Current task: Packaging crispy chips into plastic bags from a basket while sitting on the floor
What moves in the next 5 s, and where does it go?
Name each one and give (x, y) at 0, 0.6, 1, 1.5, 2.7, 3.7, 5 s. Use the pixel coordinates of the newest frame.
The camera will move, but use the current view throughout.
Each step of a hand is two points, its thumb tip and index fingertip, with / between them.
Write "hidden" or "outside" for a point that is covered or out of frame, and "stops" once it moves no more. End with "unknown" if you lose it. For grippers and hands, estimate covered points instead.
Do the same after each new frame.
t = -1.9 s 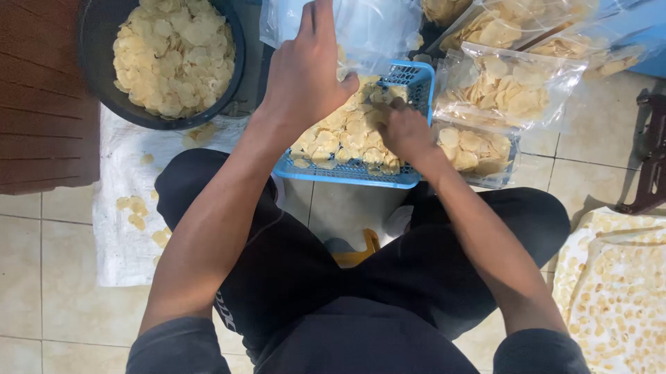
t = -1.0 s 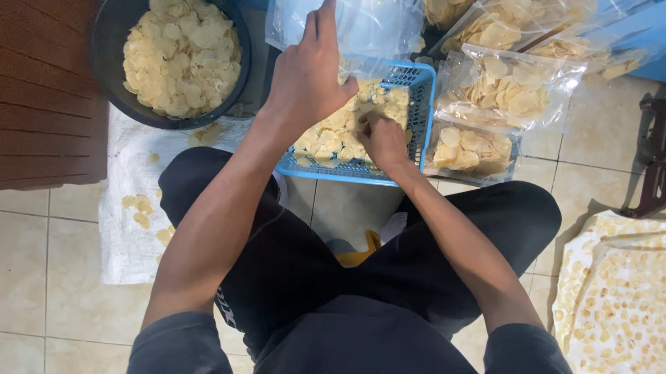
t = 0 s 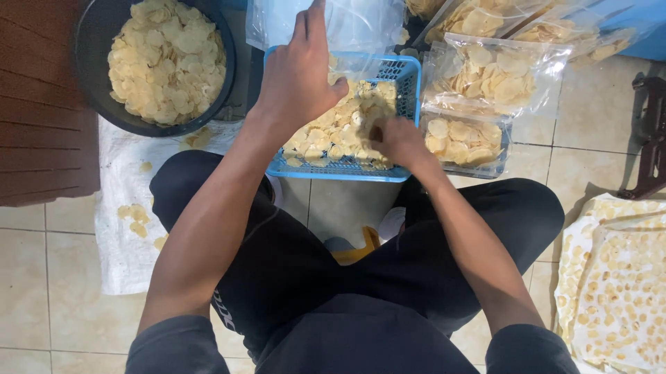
clear plastic zip bag: (346, 52) (358, 59) (348, 56) (344, 57) (348, 57) (343, 47) (346, 54)
small bunch of chips: (366, 125) (373, 19) hidden hidden hidden hidden hidden
small bunch of chips: hidden hidden hidden (380, 106) (360, 119) (373, 93) (396, 56)
left hand: (348, 72)/(325, 4) (356, 89)/(341, 21) (351, 80)/(329, 13) (349, 82)/(326, 4) (351, 82)/(329, 14) (347, 73)/(326, 2) (350, 86)/(329, 14)
right hand: (370, 144)/(378, 142) (411, 48)/(404, 52) (368, 113)/(379, 107) (386, 108)/(376, 98) (363, 124)/(361, 120) (383, 92)/(370, 93) (395, 66)/(402, 80)

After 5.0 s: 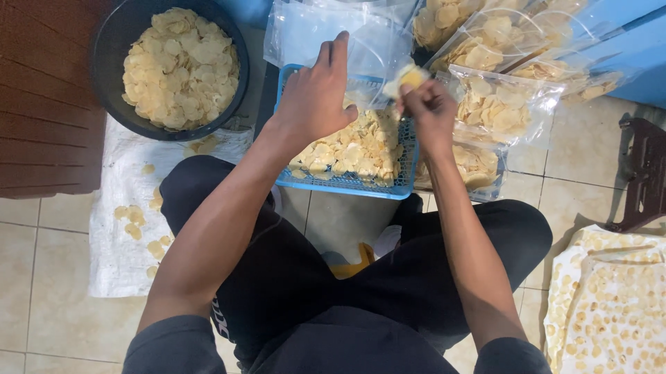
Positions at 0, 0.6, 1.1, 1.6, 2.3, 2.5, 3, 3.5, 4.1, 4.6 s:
clear plastic zip bag: (359, 75) (375, 68) (368, 64) (392, 87) (316, 42) (309, 31) (311, 34) (346, 59) (349, 57) (342, 52)
left hand: (360, 104)/(346, 37) (377, 104)/(359, 30) (374, 66)/(350, 28) (408, 129)/(366, 28) (323, 21)/outside (326, 24)/(293, 17) (336, 25)/outside (372, 80)/(341, 11) (345, 96)/(347, 9) (335, 87)/(340, 3)
right hand: (405, 88)/(411, 102) (488, 85)/(475, 78) (458, 80)/(451, 80) (385, 127)/(396, 73) (286, 156)/(296, 97) (281, 140)/(300, 99) (340, 123)/(338, 101) (394, 134)/(388, 117) (391, 131)/(395, 137) (387, 126)/(386, 112)

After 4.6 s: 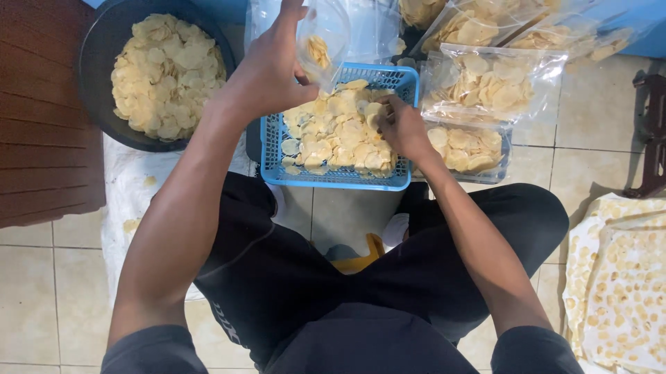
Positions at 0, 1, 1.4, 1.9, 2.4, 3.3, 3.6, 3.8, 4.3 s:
clear plastic zip bag: (321, 47) (320, 46) (320, 47) (338, 51) (319, 43) stops
small bunch of chips: (376, 112) (373, 118) (386, 81) hidden hidden hidden hidden hidden hidden
left hand: (319, 85)/outside (322, 89)/outside (328, 90)/outside (343, 92)/outside (327, 83)/outside (329, 83)/(312, 4) (329, 81)/(310, 6) (329, 80)/(312, 8) (327, 83)/(311, 14)
right hand: (380, 116)/(378, 102) (390, 131)/(378, 121) (390, 77)/(392, 86) (394, 30)/(396, 39) (355, 137)/(345, 112) (364, 138)/(361, 121) (364, 123)/(372, 118) (362, 122)/(368, 111) (367, 129)/(360, 129)

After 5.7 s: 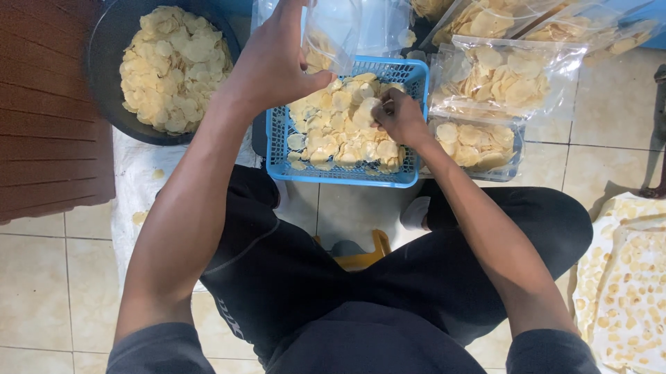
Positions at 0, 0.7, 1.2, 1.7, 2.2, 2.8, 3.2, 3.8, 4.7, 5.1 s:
clear plastic zip bag: (329, 39) (331, 45) (349, 46) (315, 37) (307, 31) (315, 34) (313, 35) (315, 36) (318, 36) (326, 39)
small bunch of chips: (369, 110) (384, 49) hidden hidden hidden hidden hidden hidden hidden hidden
left hand: (336, 71)/outside (341, 78)/outside (353, 87)/outside (328, 37)/outside (327, 48)/outside (335, 55)/outside (333, 58)/outside (334, 58)/outside (335, 58)/outside (337, 71)/outside
right hand: (373, 108)/(379, 107) (381, 65)/(400, 38) (405, 34)/outside (368, 108)/(363, 102) (362, 128)/(366, 115) (352, 123)/(352, 122) (358, 118)/(352, 119) (350, 136)/(343, 126) (364, 125)/(357, 119) (373, 99)/(361, 91)

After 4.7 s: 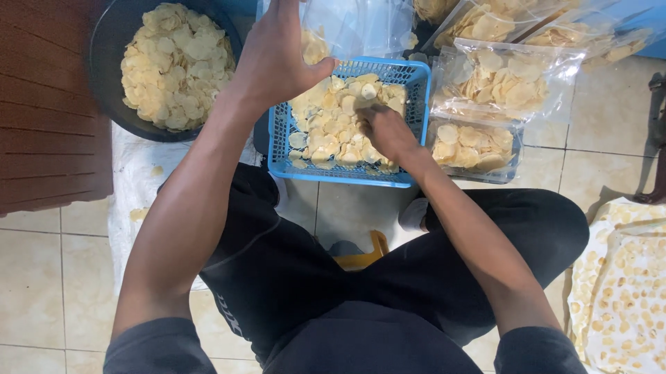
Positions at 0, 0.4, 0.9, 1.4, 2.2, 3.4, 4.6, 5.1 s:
clear plastic zip bag: (322, 35) (329, 38) (347, 52) (332, 39) (332, 42) (352, 54) (313, 30) (316, 31)
small bunch of chips: (361, 107) (361, 91) hidden hidden hidden hidden hidden hidden
small bunch of chips: hidden hidden hidden hidden (371, 105) (382, 39) hidden hidden
left hand: (338, 58)/outside (340, 70)/outside (350, 84)/outside (340, 69)/outside (342, 75)/outside (351, 86)/outside (333, 40)/outside (336, 46)/outside
right hand: (364, 125)/(358, 119) (374, 99)/(362, 91) (394, 32)/(390, 26) (372, 106)/(358, 104) (377, 98)/(389, 112) (399, 32)/(399, 20) (361, 136)/(375, 95) (379, 107)/(378, 112)

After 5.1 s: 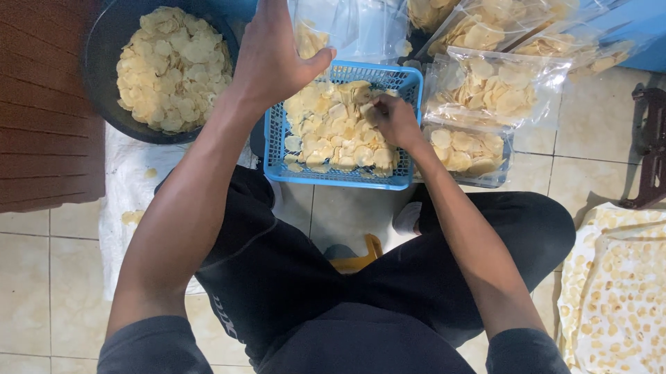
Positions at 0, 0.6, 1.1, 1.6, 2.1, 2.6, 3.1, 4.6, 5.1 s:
clear plastic zip bag: (315, 33) (315, 34) (315, 37) (316, 38) (336, 47) (340, 48) (337, 48) hidden hidden
small bunch of chips: hidden hidden (375, 102) (371, 122) (376, 97) (376, 101) (359, 113) hidden hidden
left hand: (335, 48)/outside (335, 48)/outside (334, 52)/outside (333, 55)/outside (341, 81)/(325, 25) stops
right hand: (376, 109)/(375, 115) (366, 121)/(364, 115) (376, 104)/(379, 111) (381, 138)/(366, 127) (378, 110)/(382, 109) (380, 101)/(379, 105) (361, 118)/(360, 116) (303, 169)/(303, 117) (354, 124)/(350, 104)

